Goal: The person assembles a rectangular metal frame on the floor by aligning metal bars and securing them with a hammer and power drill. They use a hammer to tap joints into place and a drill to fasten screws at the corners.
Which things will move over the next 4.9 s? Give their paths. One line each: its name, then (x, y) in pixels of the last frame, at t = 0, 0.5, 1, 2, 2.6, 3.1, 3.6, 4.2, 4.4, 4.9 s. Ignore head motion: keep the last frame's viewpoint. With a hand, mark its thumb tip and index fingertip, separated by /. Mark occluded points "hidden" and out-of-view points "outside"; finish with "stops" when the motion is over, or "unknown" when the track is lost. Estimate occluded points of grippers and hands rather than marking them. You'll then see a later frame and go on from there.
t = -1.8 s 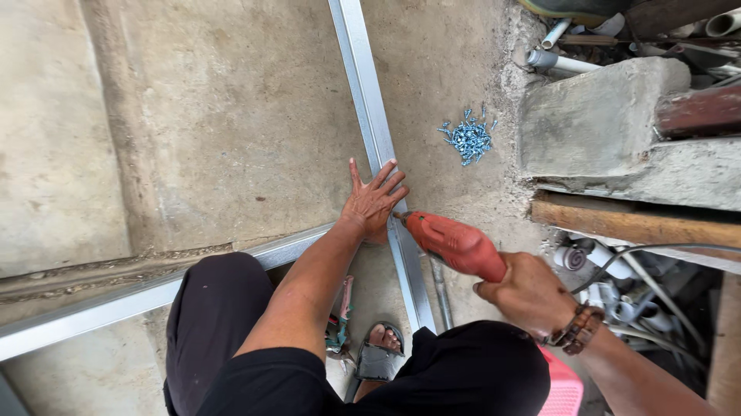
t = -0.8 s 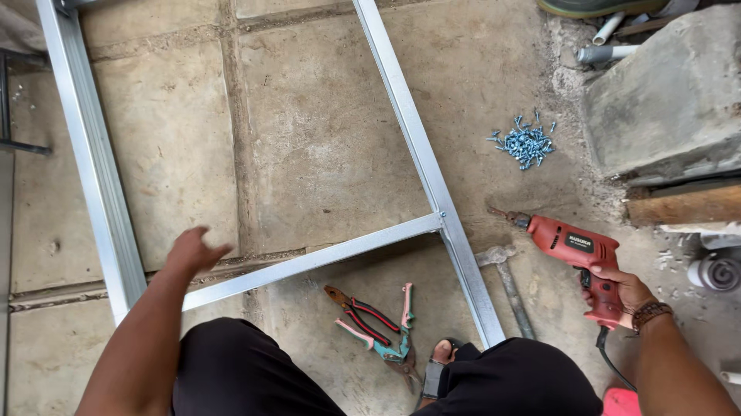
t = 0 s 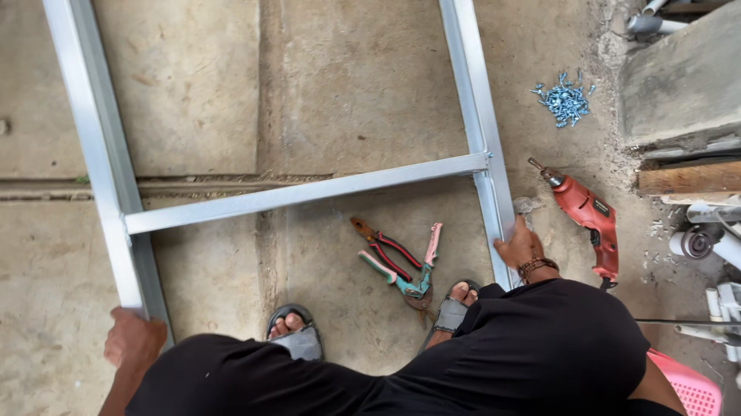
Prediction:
red corded power drill: (585, 209) (585, 209) (585, 209) (585, 209) (585, 209) (585, 209) (571, 216) (566, 149) (563, 103) (281, 160)
rectangular metal frame with crossbar: (310, 192) (300, 171) (294, 165) (309, 193) stops
small blue screw: hidden hidden hidden hidden hidden (486, 212) (402, 185) (274, 143) (222, 126) (193, 177)
left hand: (160, 317)/(119, 313) (111, 334)/(76, 332) (105, 326)/(55, 323) (172, 246)/(133, 234) (418, 202)/(408, 194) (480, 206)/(479, 207) (451, 188)/(448, 191) (289, 105)/(291, 105) (209, 120)/(214, 119) (176, 179)/(187, 175)
right hand: (489, 239)/(510, 213) (554, 228)/(572, 212) (558, 222)/(570, 211) (544, 159)/(545, 161) (556, 126)/(560, 128) (494, 217)/(499, 202) (604, 213)/(575, 236) (583, 163)/(562, 151) (553, 164)/(539, 140) (341, 175)/(324, 139)

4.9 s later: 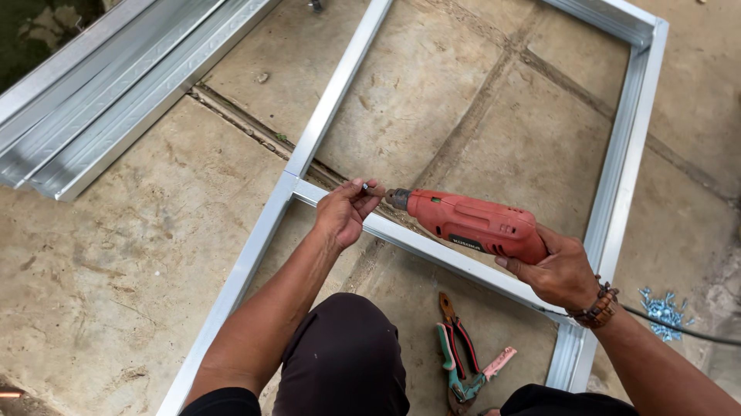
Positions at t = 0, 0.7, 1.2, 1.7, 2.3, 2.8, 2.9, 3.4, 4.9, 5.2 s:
red corded power drill: (475, 225) (461, 230) (482, 236) (601, 246) outside outside outside outside (528, 227) (548, 228)
rectangular metal frame with crossbar: (419, 245) (419, 245) (419, 245) (419, 245) (414, 248) (454, 302) (453, 299) (470, 304) stops
small blue screw: (367, 187) (361, 187) (375, 187) (459, 149) (639, 176) (707, 220) (700, 233) (598, 191) (433, 198) (437, 196)
left hand: (357, 181)/(363, 183) (358, 183)/(367, 183) (371, 184)/(379, 184) (454, 207)/(446, 215) (595, 348)/(605, 329) outside/(644, 411) outside/(637, 412) (480, 290)/(483, 272) (351, 264)/(329, 223) (342, 260)/(329, 224)
right hand: (503, 263)/(506, 230) (494, 266)/(505, 231) (510, 269)/(521, 236) (583, 286)/(608, 260) (695, 374)/outside outside outside (686, 365)/(714, 348) (529, 260)/(532, 250) (524, 258)/(526, 251)

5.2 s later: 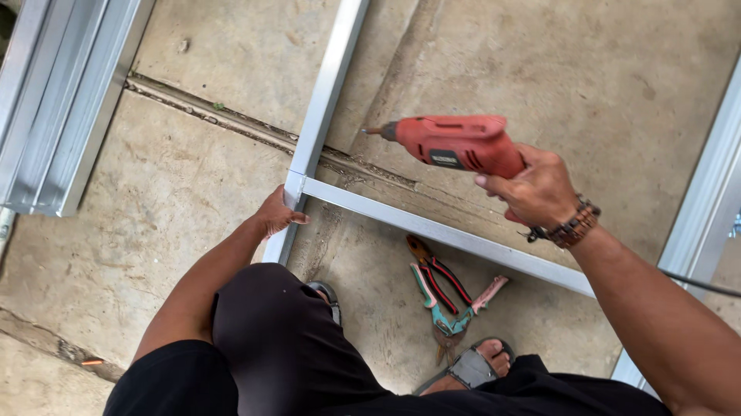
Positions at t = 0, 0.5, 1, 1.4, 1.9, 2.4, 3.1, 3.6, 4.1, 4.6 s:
red corded power drill: (457, 144) (432, 177) (384, 168) (373, 135) (375, 180) (372, 165) (371, 171) (364, 178) (366, 172) (362, 171)
rectangular metal frame with crossbar: (452, 238) (451, 236) (425, 227) (422, 223) (409, 221) stops
small blue screw: (365, 131) (333, 170) (299, 168) (288, 149) (305, 183) (306, 174) (304, 178) (302, 190) stops
left hand: (311, 219)/(297, 184) (314, 215)/(291, 190) (338, 224)/(315, 206) (350, 228)/(322, 200) (351, 223)/(323, 205) (349, 229)/(330, 204) (341, 231)/(327, 204) (343, 233)/(330, 206) (345, 228)/(334, 204) (347, 223)/(338, 204)
right hand: (482, 180)/(489, 170) (460, 214)/(469, 197) (407, 198)/(420, 171) (395, 167)/(403, 142) (399, 210)/(408, 172) (392, 193)/(409, 156) (391, 200)/(405, 164) (384, 205)/(398, 169) (383, 199)/(399, 160) (377, 197)/(396, 159)

